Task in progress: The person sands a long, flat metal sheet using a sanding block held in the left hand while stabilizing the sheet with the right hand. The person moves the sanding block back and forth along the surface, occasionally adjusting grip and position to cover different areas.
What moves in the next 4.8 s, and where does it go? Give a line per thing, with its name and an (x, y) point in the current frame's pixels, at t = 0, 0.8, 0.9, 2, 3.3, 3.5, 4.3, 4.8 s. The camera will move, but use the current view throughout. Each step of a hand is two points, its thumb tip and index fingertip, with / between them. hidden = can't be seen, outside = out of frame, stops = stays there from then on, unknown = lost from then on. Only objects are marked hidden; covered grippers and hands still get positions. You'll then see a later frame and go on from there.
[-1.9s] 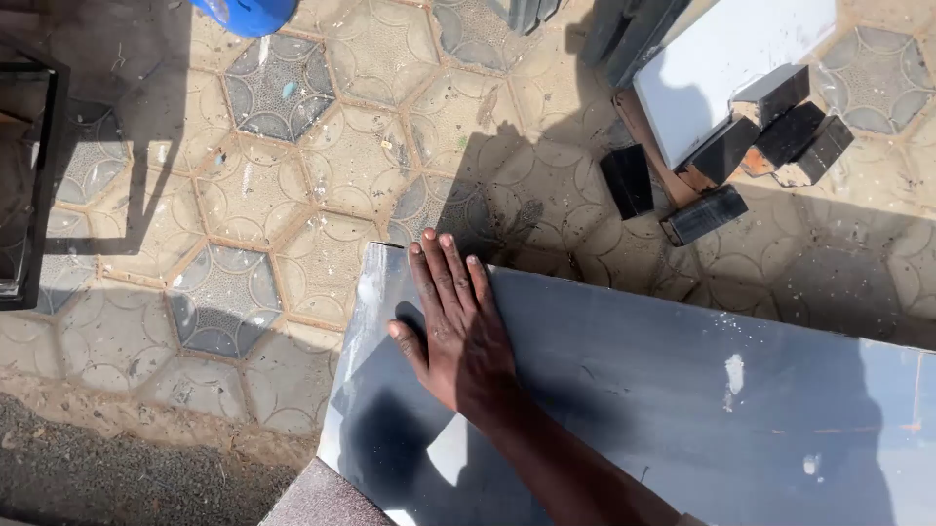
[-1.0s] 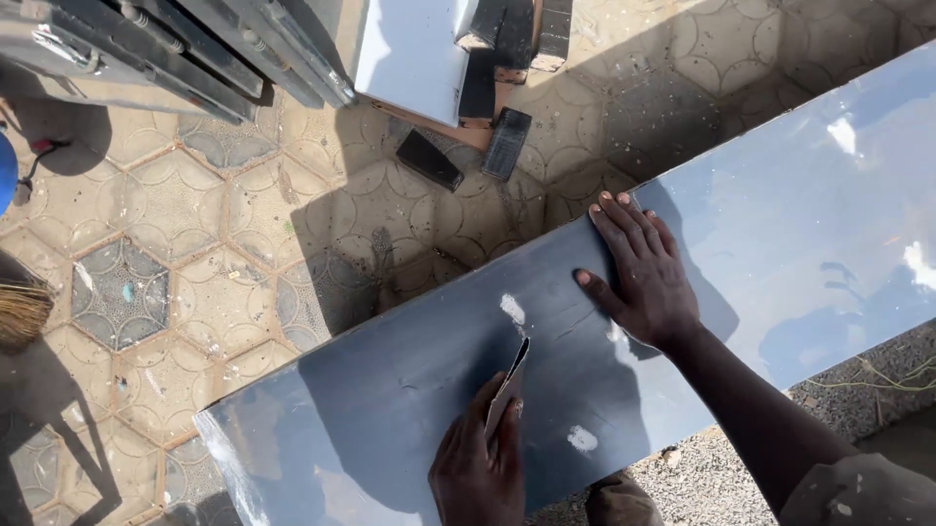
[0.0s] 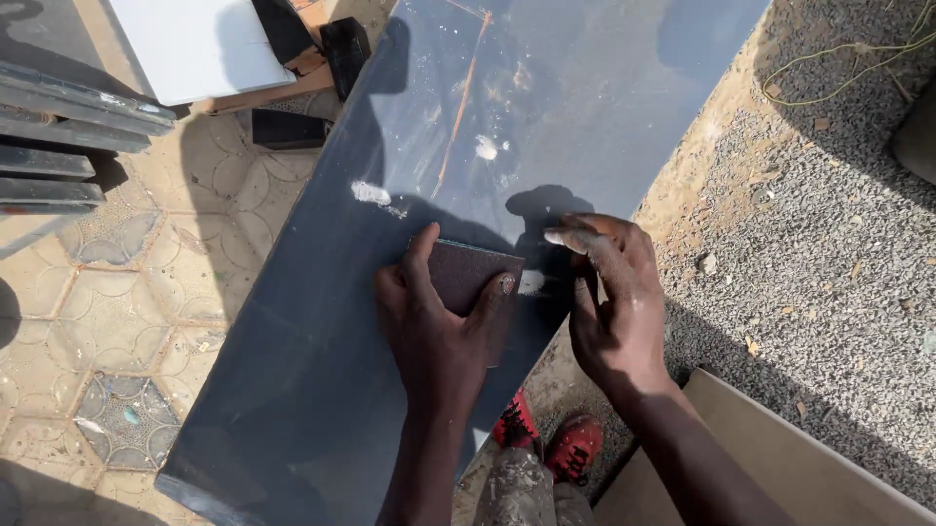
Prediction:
folded brown sandpaper: (468, 295) (483, 285) (479, 294) (481, 287) (485, 292) (490, 292) (466, 343) (477, 301)
left hand: (504, 282)/(429, 236) (526, 267)/(452, 232) (525, 276)/(448, 241) (524, 272)/(450, 244) (526, 271)/(451, 243) (533, 278)/(455, 243) (506, 306)/(425, 281) (520, 277)/(444, 245)
right hand: (571, 280)/(552, 242) (502, 187)/(479, 155) (501, 188)/(475, 158) (506, 189)/(479, 158) stops

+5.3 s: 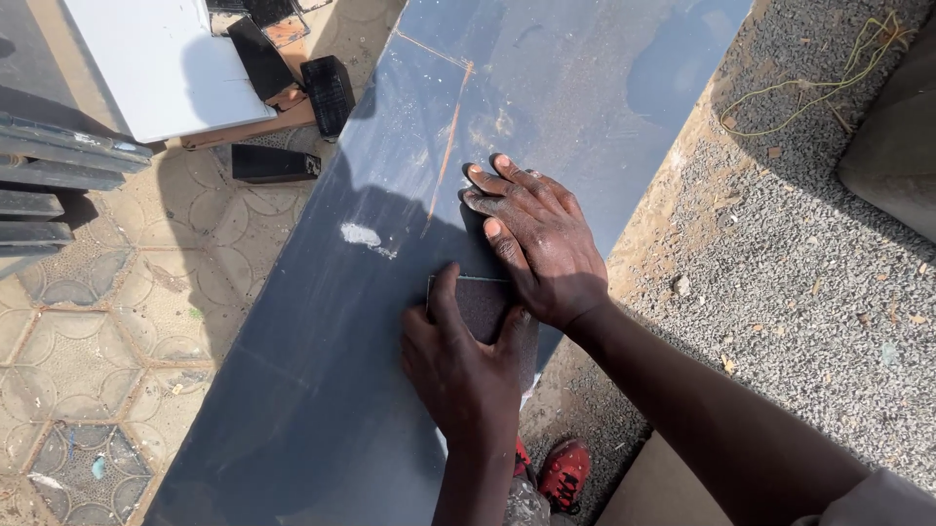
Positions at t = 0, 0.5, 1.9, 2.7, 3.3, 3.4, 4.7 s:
folded brown sandpaper: (483, 321) (469, 387) (420, 309) (412, 372) (460, 410) (471, 423) (470, 380)
left hand: (527, 308)/(455, 279) (513, 348)/(432, 322) (433, 284)/(360, 265) (424, 337)/(366, 310) (474, 398)/(387, 330) (488, 419)/(428, 354) (562, 410)/(522, 343)
right hand: (500, 225)/(469, 200) (500, 223)/(468, 198) (486, 230)/(484, 176) (462, 354)/(499, 272) (535, 407)/(512, 380) (529, 412)/(527, 415) (485, 214)/(484, 144)

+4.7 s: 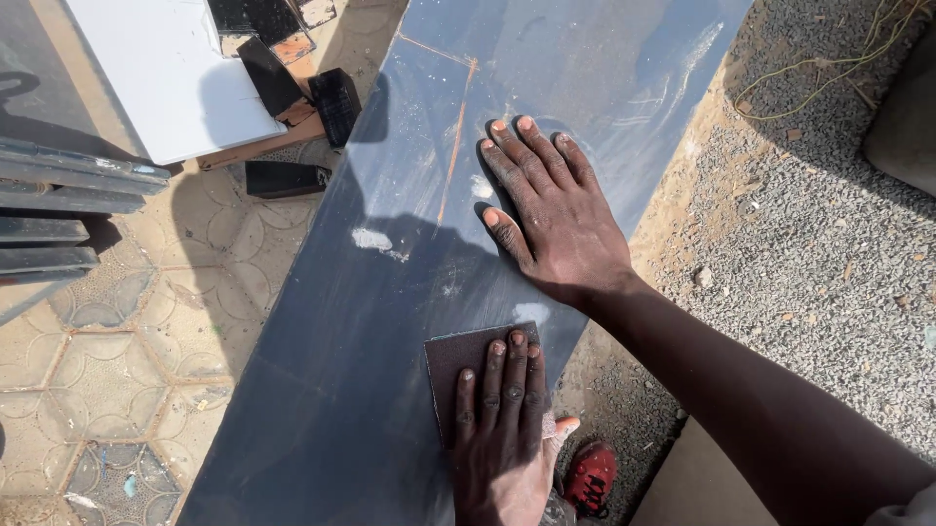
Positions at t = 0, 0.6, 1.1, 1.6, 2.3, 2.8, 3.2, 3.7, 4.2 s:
folded brown sandpaper: (486, 383) (487, 376) (485, 354) (393, 349) (314, 281) (311, 275) (317, 262) (339, 301) (329, 269)
left hand: (582, 408)/(536, 341) (580, 404)/(538, 333) (581, 377)/(541, 315) (453, 366)/(428, 318) (394, 302)/(357, 244) (379, 279)/(356, 227) (383, 272)/(362, 217) (399, 308)/(380, 254) (389, 283)/(371, 225)
right hand: (489, 211)/(484, 141) (485, 210)/(480, 139) (491, 206)/(482, 139) (488, 203)/(484, 139) (380, 210)/(364, 159) (381, 226)/(363, 165) (379, 240)/(364, 163) (390, 232)/(366, 166) (386, 221)/(366, 168)

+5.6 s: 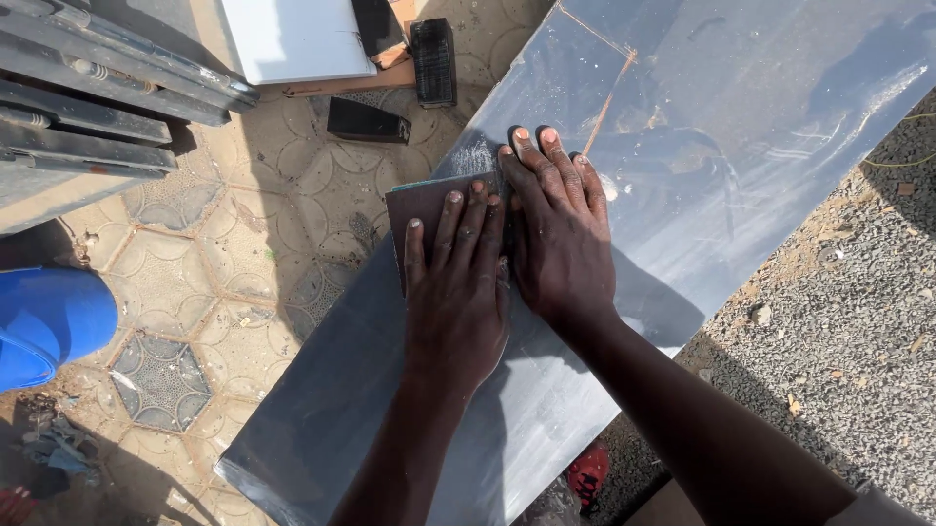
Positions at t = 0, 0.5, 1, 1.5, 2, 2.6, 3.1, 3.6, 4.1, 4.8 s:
folded brown sandpaper: (443, 237) (441, 279) (427, 241) (422, 250) (394, 250) (413, 193) (408, 258) (434, 191) (413, 198) (289, 238)
left hand: (499, 268)/(496, 205) (493, 301)/(490, 237) (486, 264)/(478, 205) (467, 293)/(479, 235) (436, 305)/(469, 249) (446, 274)/(478, 221) (458, 311)/(479, 259) (457, 264)/(491, 207) (457, 257)/(464, 183) (250, 281)/(242, 216)
right hand: (513, 202)/(499, 154) (512, 209)/(501, 150) (515, 207)/(499, 155) (518, 207)/(500, 155) (519, 217)/(501, 152) (513, 194)/(496, 139) (507, 198)/(501, 138) (518, 204)/(505, 144) (510, 202)/(512, 141) (503, 132)/(585, 43)

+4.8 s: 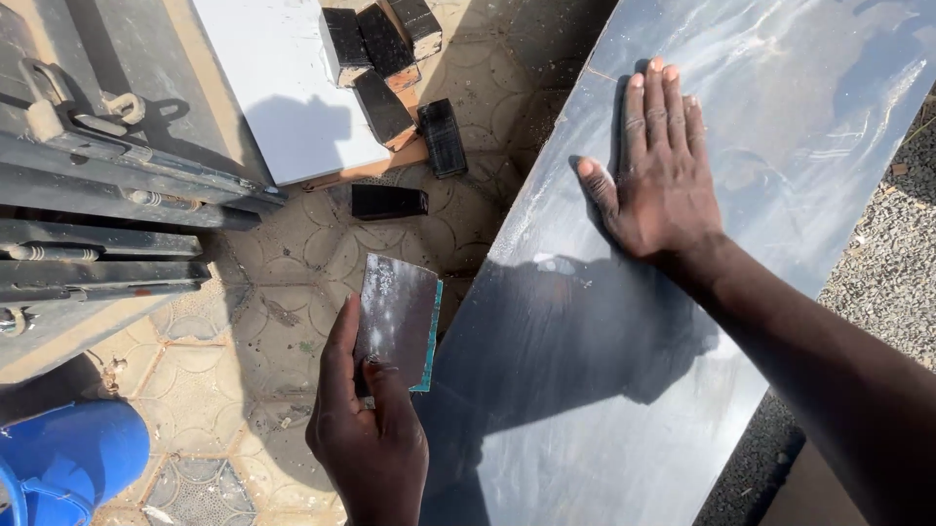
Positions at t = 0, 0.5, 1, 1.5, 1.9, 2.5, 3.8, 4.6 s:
folded brown sandpaper: (398, 321) (359, 325) (406, 321) (620, 239) (624, 226) (626, 242) (621, 263) (779, 80)
left hand: (367, 371)/(354, 308) (335, 377)/(314, 314) (386, 382)/(379, 311) (646, 311)/(672, 246) (708, 260)/(687, 203) (696, 282)/(698, 218) (658, 307)/(698, 233) (820, 124)/(842, 68)
right hand: (573, 187)/(631, 99) (554, 168)/(588, 88) (477, 518)/(453, 466) (714, 146)/(761, 79) (748, 131)/(775, 56) (732, 214)/(751, 144) (736, 211)/(756, 142) (795, 194)/(836, 150)

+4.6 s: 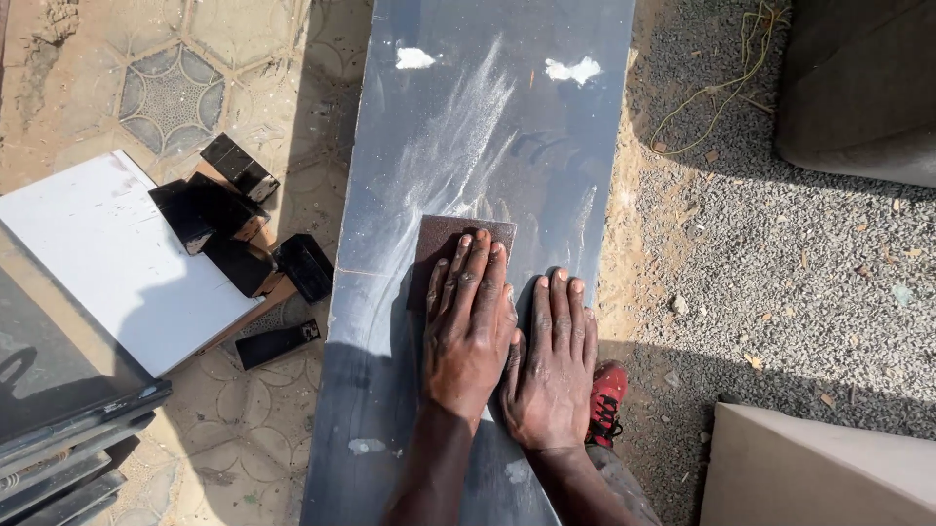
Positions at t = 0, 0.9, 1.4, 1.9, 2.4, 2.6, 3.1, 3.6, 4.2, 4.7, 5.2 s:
folded brown sandpaper: (461, 267) (511, 83) (514, 97) (515, 65) (512, 109) (513, 44) (514, 108) (534, 68) (535, 94) (544, 47) (543, 97)
left hand: (507, 288)/(500, 249) (570, 93)/(563, 43) (575, 120)/(566, 58) (588, 89)/(568, 37) (588, 129)/(564, 67) (598, 71)/(565, 27) (596, 123)/(562, 59) (618, 87)/(579, 26) (620, 116)/(593, 51) (633, 77)/(605, 31) (631, 113)/(595, 52)
right hand: (519, 335)/(545, 282) outside outside outside outside outside outside outside outside outside outside

